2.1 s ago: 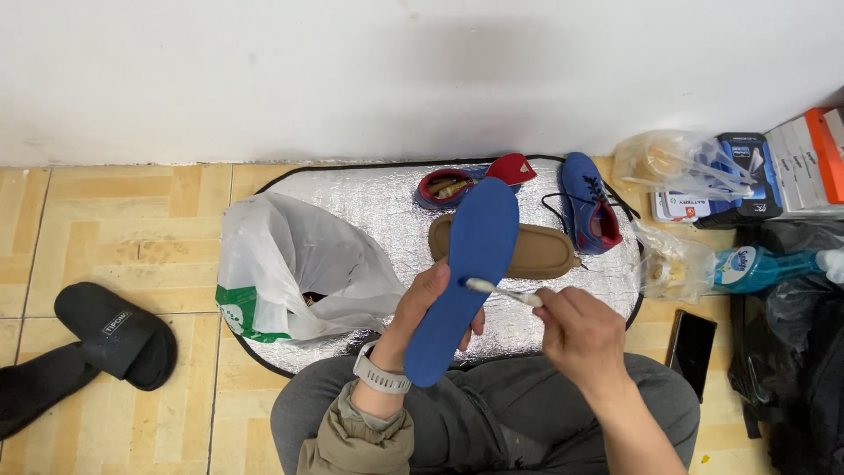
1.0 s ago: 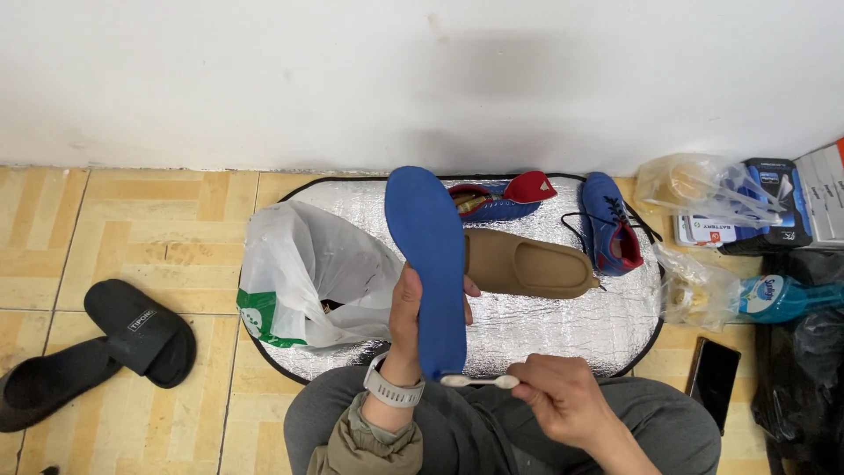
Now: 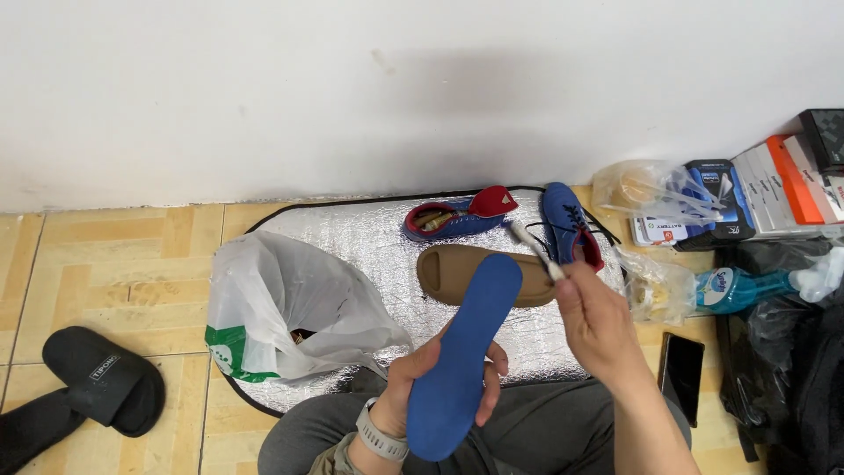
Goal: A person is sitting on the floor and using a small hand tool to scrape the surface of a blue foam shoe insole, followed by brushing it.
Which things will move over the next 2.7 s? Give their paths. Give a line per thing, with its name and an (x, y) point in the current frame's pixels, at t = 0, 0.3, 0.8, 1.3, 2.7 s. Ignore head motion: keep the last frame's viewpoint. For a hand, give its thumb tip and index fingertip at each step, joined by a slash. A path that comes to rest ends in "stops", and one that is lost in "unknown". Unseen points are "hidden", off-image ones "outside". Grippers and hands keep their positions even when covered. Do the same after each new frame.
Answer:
blue foam insole: (462, 356) (451, 357) (457, 361) (459, 366) (444, 364)
blue and white toothbrush: (550, 267) (519, 338) (528, 331) (540, 319) (526, 345)
left hand: (438, 344)/(495, 320) (425, 332)/(474, 312) (431, 341)/(485, 314) (430, 343)/(487, 312) (425, 332)/(483, 328)
right hand: (560, 284)/(554, 279) (534, 349)/(530, 347) (536, 343)/(532, 341) (554, 329)/(549, 331) (544, 330)/(542, 327)

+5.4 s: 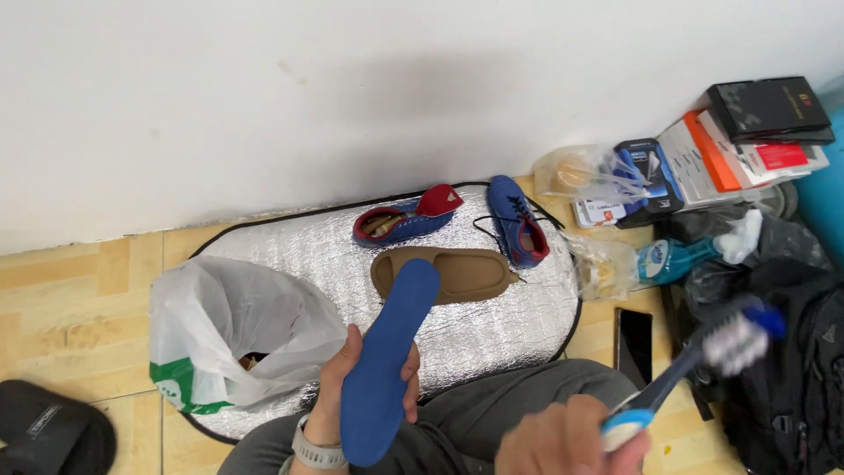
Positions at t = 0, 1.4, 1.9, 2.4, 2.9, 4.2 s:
blue foam insole: (388, 359) (399, 361) (398, 368) (396, 348) (366, 355) (383, 351)
blue and white toothbrush: hidden (444, 316) (491, 290) (445, 319) (463, 308) (420, 323)
left hand: (349, 322)/(414, 342) (356, 330)/(425, 322) (353, 328)/(433, 326) (379, 352)/(416, 310) (339, 331)/(371, 290) (328, 313)/(409, 306)

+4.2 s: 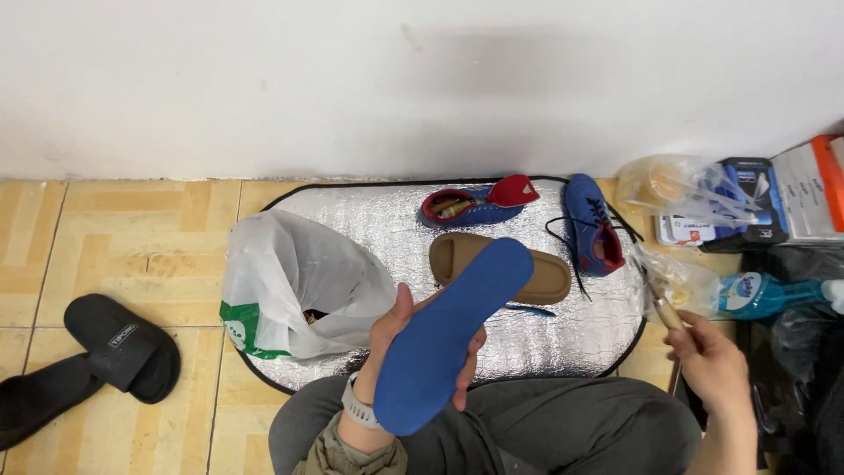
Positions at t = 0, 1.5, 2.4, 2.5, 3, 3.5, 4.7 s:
blue foam insole: (448, 335) (484, 394) (496, 388) (495, 390) (491, 387) (492, 384) (496, 380)
wooden-handled metal scraper: (663, 307) (560, 358) (537, 351) (533, 348) (520, 356) (514, 356) (527, 334)
left hand: (401, 288)/(479, 296) (437, 354)/(524, 328) (477, 384)/(531, 319) (478, 387)/(532, 320) (480, 389)/(529, 315) stops
right hand: (672, 337)/(679, 321) (569, 366)/(562, 344) (552, 369)/(544, 349) (548, 367)/(542, 346) (537, 377)/(529, 351) (531, 378)/(521, 351) (536, 364)/(527, 340)

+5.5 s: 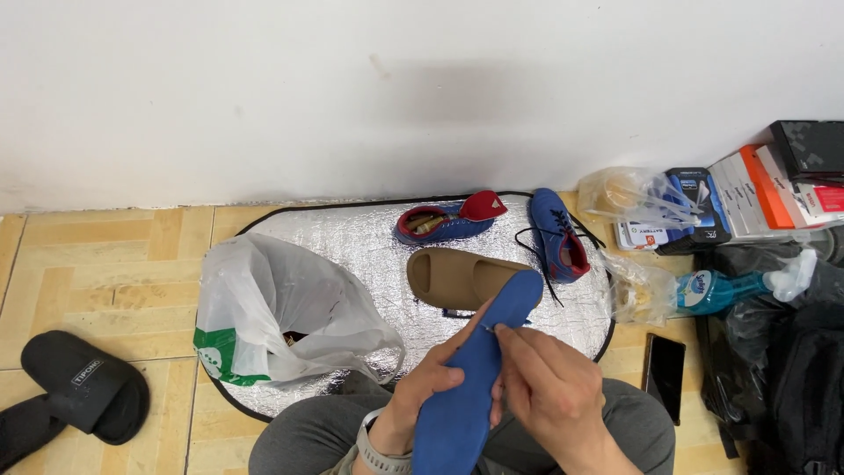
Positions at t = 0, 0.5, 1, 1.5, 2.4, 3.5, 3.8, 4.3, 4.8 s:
wooden-handled metal scraper: (497, 332) (492, 343) (489, 347) (488, 345) (497, 333) (481, 350) stops

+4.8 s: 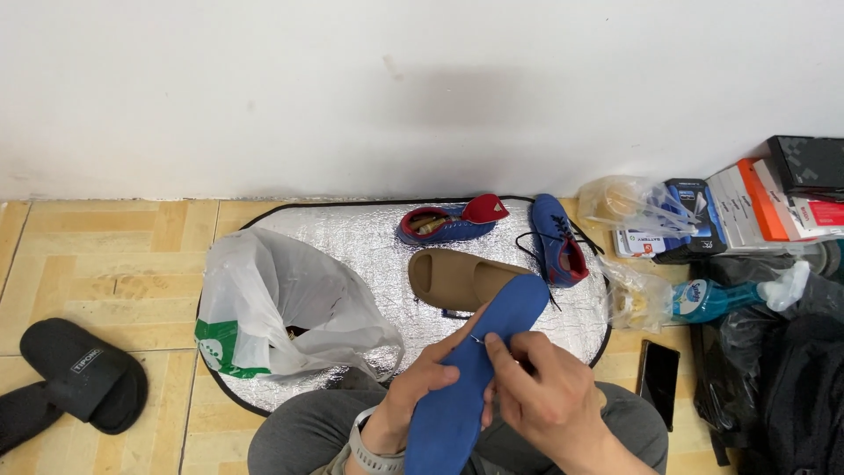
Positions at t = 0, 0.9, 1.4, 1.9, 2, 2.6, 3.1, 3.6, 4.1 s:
wooden-handled metal scraper: (485, 343) (496, 327) (489, 334) (490, 339) (505, 323) (493, 344) (489, 348) (489, 346) (495, 344)
right hand: (502, 361)/(492, 337) (508, 353)/(494, 331) (502, 356)/(493, 332) (506, 361)/(494, 336) (516, 346)/(504, 326) (514, 362)/(500, 338) (512, 368)/(496, 344) (510, 363)/(497, 341) (516, 356)/(503, 336)

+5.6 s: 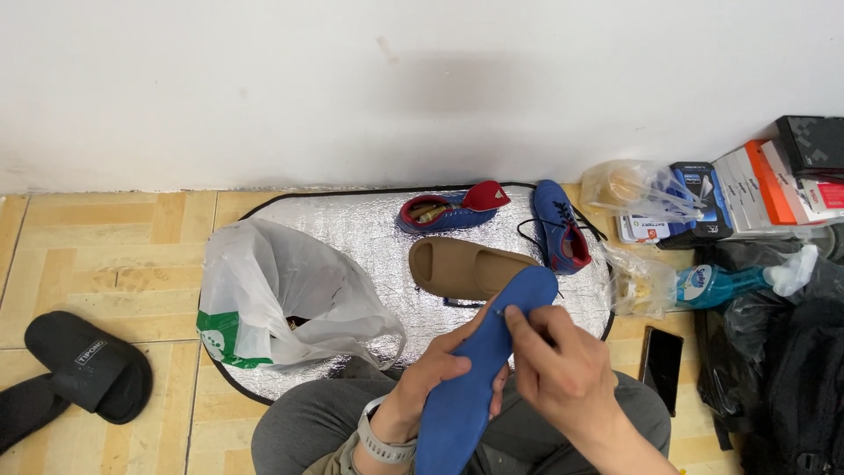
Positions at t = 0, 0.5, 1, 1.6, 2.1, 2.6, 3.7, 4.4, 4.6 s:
blue foam insole: (479, 369) (476, 367) (477, 364) (476, 366) (473, 366) (476, 376) (504, 274) (496, 279) (495, 282)
wooden-handled metal scraper: (505, 317) (507, 311) (504, 314) (507, 307) (497, 320) (492, 345) (522, 242) (514, 249) (514, 249)
left hand: (466, 363)/(504, 300) (463, 362)/(503, 298) (463, 363)/(501, 296) (463, 363)/(501, 299) (461, 368)/(498, 301) (467, 372)/(507, 304) (498, 256)/(532, 219) (492, 268)/(518, 237) (491, 274)/(519, 237)
right hand: (520, 336)/(506, 315) (519, 334)/(505, 314) (517, 340)/(502, 320) (520, 329)/(507, 310) (514, 336)/(500, 318) (519, 358)/(503, 335) (540, 259)/(528, 240) (527, 264)/(516, 246) (526, 264)/(517, 248)

